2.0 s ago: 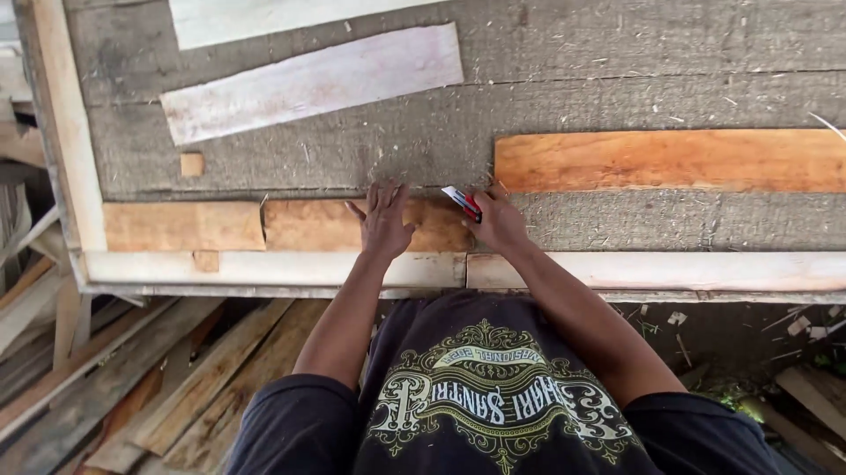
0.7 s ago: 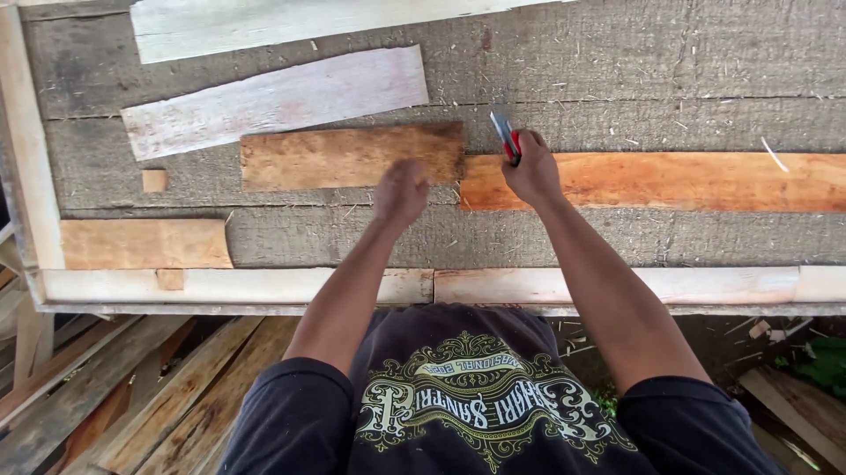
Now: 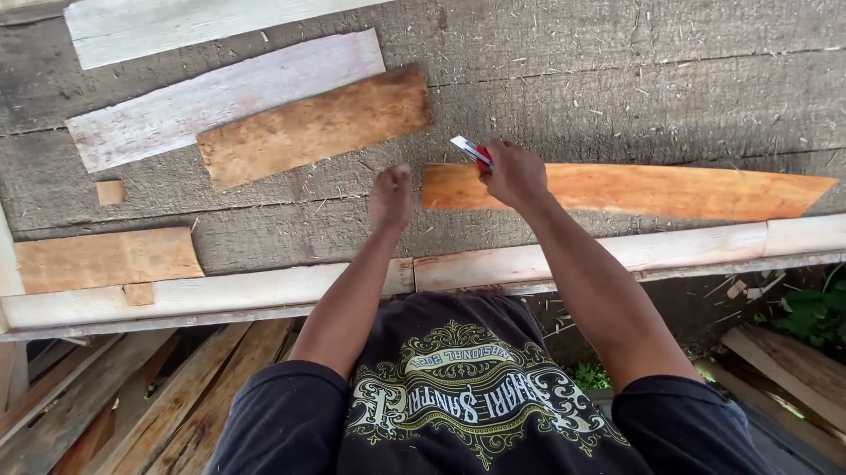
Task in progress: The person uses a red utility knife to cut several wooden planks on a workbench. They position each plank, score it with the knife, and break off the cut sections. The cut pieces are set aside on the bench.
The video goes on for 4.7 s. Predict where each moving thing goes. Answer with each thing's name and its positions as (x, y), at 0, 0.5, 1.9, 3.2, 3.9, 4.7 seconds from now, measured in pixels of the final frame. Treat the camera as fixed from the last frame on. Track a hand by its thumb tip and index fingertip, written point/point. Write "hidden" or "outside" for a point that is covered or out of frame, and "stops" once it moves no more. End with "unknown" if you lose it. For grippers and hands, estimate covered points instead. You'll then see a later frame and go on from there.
red utility knife: (480, 157) (412, 236) (375, 279) (362, 234) (357, 235) (415, 229)
long orange and pink veneer plank: (632, 190) (544, 230) (416, 231) (376, 236) (376, 235) (385, 236)
left hand: (405, 169)/(407, 166) (330, 196)/(332, 198) (245, 249)/(232, 245) (304, 268)/(281, 225) (300, 273)/(278, 226) (299, 275)/(276, 221)
right hand: (483, 177)/(489, 157) (411, 242)/(417, 234) (356, 275)/(366, 271) (369, 270)/(359, 217) (364, 269)/(352, 219) (417, 260)/(410, 210)

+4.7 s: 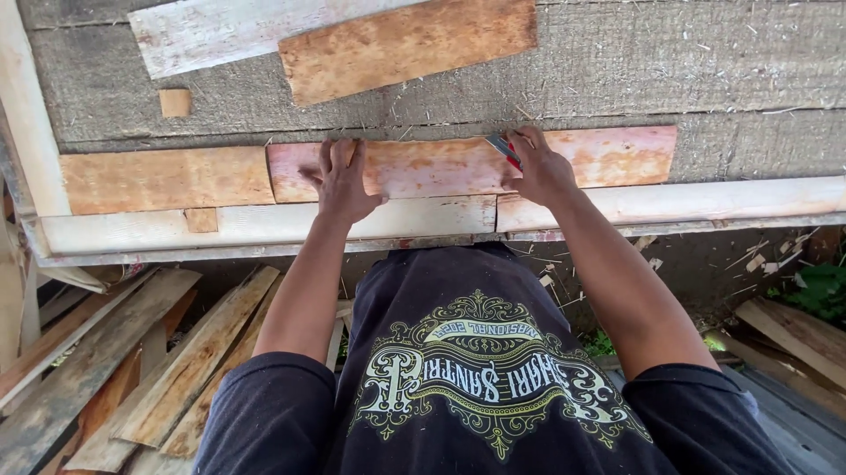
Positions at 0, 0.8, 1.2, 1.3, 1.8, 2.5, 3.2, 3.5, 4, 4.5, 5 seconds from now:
red utility knife: (512, 157) (533, 126) (530, 81) (531, 70) (523, 42) (647, 124) (832, 184) outside (814, 144) (735, 141) (733, 132)
short brown veneer plank: (410, 46) (410, 46) (404, 41) (405, 40) (408, 44) (517, 86) (715, 140) (761, 152) (793, 155) (781, 152) (782, 152)
left hand: (383, 202)/(362, 142) (368, 153)/(347, 127) (317, 100)/(291, 87) (309, 96)/(284, 88) (303, 96)/(297, 91) (384, 98)/(388, 88) (602, 148)/(601, 135) (655, 166)/(653, 150) (678, 169)/(681, 133) (665, 179)/(668, 129) (667, 178)/(672, 128)
right hand: (510, 190)/(508, 136) (513, 128)/(525, 114) (516, 87)/(531, 53) (518, 75)/(539, 33) (510, 54)/(528, 17) (634, 117)/(646, 94) (826, 177)/(840, 160) outside (793, 160)/(826, 122) (727, 167)/(737, 119) (732, 142)/(733, 120)

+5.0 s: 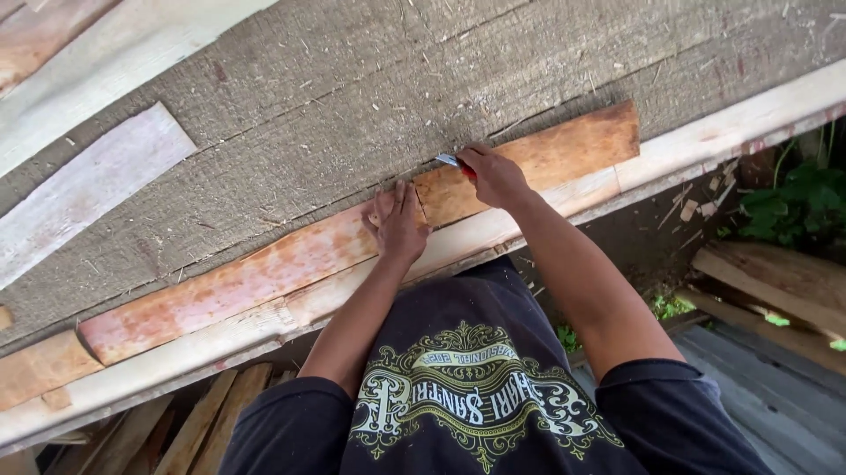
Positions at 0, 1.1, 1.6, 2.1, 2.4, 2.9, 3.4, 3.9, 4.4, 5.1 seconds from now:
red utility knife: (463, 168) (645, 120) stops
left hand: (427, 226)/(408, 182) (433, 210)/(420, 181) (418, 205)/(418, 180) (441, 212)/(419, 180) (433, 212)/(412, 182) (435, 210)/(410, 180) (432, 209)/(409, 182) (433, 209)/(409, 183) (434, 208)/(398, 189) (438, 217)/(406, 189)
right hand: (466, 177)/(459, 157) (621, 117)/(633, 104) (618, 115)/(629, 102) (620, 113)/(632, 102) (620, 115)/(632, 104) (619, 115)/(633, 105) (621, 113)/(634, 104) (626, 106)/(638, 100) stops

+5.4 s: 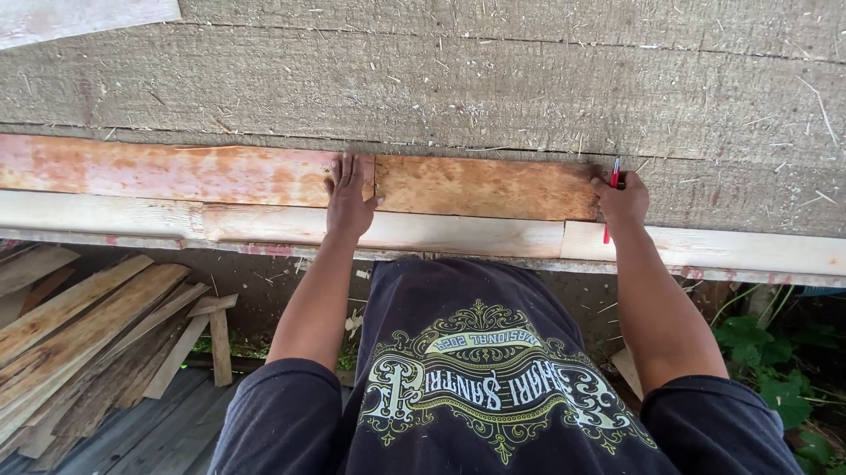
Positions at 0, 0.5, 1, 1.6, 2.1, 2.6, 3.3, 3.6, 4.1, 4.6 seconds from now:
red utility knife: (612, 194) (612, 194) (613, 197) (613, 196) (619, 193) (563, 149) outside outside outside (322, 20)
long white veneer plank with gray spots: hidden hidden hidden hidden hidden outside outside outside outside (281, 0)
left hand: (384, 199)/(360, 156) (381, 200)/(363, 158) (379, 200)/(381, 186) (375, 188)/(373, 185) (358, 177)/(352, 178) (306, 143)/(301, 145) outside outside outside outside
right hand: (598, 182)/(610, 180) (598, 181)/(611, 181) (598, 182)/(611, 183) (597, 181)/(611, 182) (601, 177)/(616, 180) (547, 130)/(557, 136) outside outside outside outside

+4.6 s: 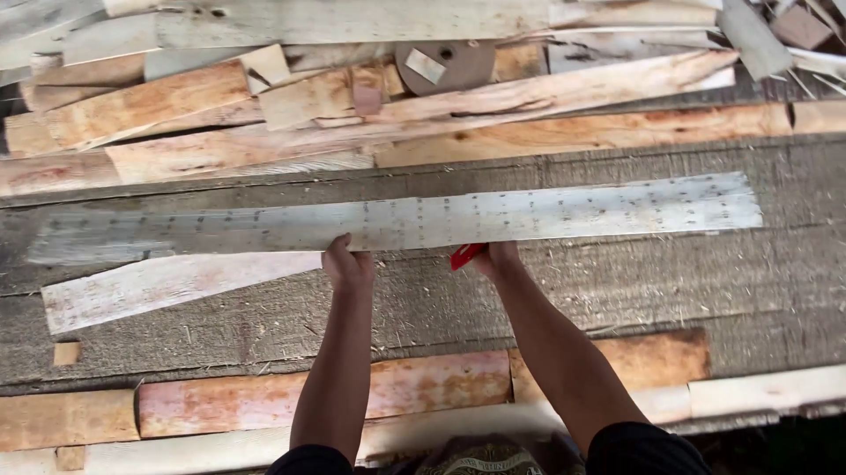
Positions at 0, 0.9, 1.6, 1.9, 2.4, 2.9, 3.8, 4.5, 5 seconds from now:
red utility knife: (471, 253) (508, 267) (521, 298) (547, 327) (612, 355) (753, 407) (803, 376) (787, 322) (724, 330)
long white veneer plank with gray spots: (403, 223) (381, 239) (408, 270) (459, 294) (554, 310) (649, 323) (715, 296) (744, 243) (744, 243)
left hand: (349, 237)/(324, 226) (380, 243)/(378, 236) (397, 276)/(395, 274) (429, 304)/(430, 301) (513, 323)/(510, 316) (628, 333)/(632, 327) (693, 299)/(698, 298) (673, 282)/(648, 277) (645, 372)/(628, 363)
right hand: (477, 222)/(477, 205) (509, 239)/(504, 251) (522, 272)/(519, 280) (547, 300)/(546, 308) (605, 330)/(609, 329) (755, 382)/(747, 371) (809, 352)/(796, 341) (782, 297)/(768, 287) (706, 317)/(696, 311)

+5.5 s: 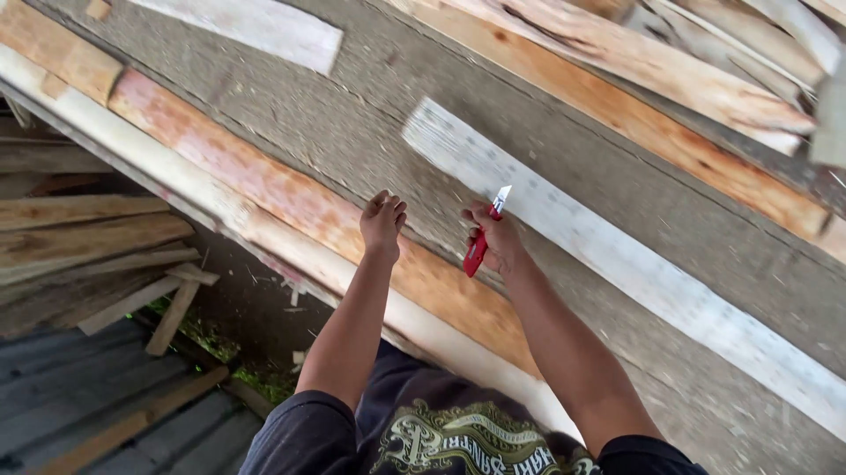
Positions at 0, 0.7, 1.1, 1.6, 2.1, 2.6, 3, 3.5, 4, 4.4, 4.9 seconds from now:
red utility knife: (486, 231) (352, 53) (353, 52) (405, 154) (502, 202) (521, 287) (495, 282) (467, 263) (477, 271) (505, 253) (513, 265)
short brown veneer plank: (456, 297) (456, 297) (456, 297) (456, 297) (456, 297) (456, 297) (456, 297) (456, 297) (483, 305) (448, 245) (414, 214)
pale pinkish-white veneer plank: (225, 13) (242, 42) (244, 43) (290, 102) (334, 144) stops
left hand: (389, 197)/(386, 194) (294, 63)/(295, 62) (288, 71)/(287, 77) (341, 155)/(344, 170) (419, 218)/(419, 217) (403, 271)/(398, 258) (382, 269)/(379, 256) (366, 258)/(366, 253) (392, 267)/(390, 263) (348, 215)/(352, 213) (318, 175)/(322, 175)
right hand: (472, 209)/(471, 204) (336, 29)/(349, 28) (336, 41)/(337, 42) (387, 143)/(390, 141) (491, 205)/(495, 190) (514, 295)/(517, 279) (486, 291)/(489, 275) (461, 269)/(466, 258) (470, 271)/(481, 267) (495, 253)/(507, 247) (500, 245)/(518, 250)

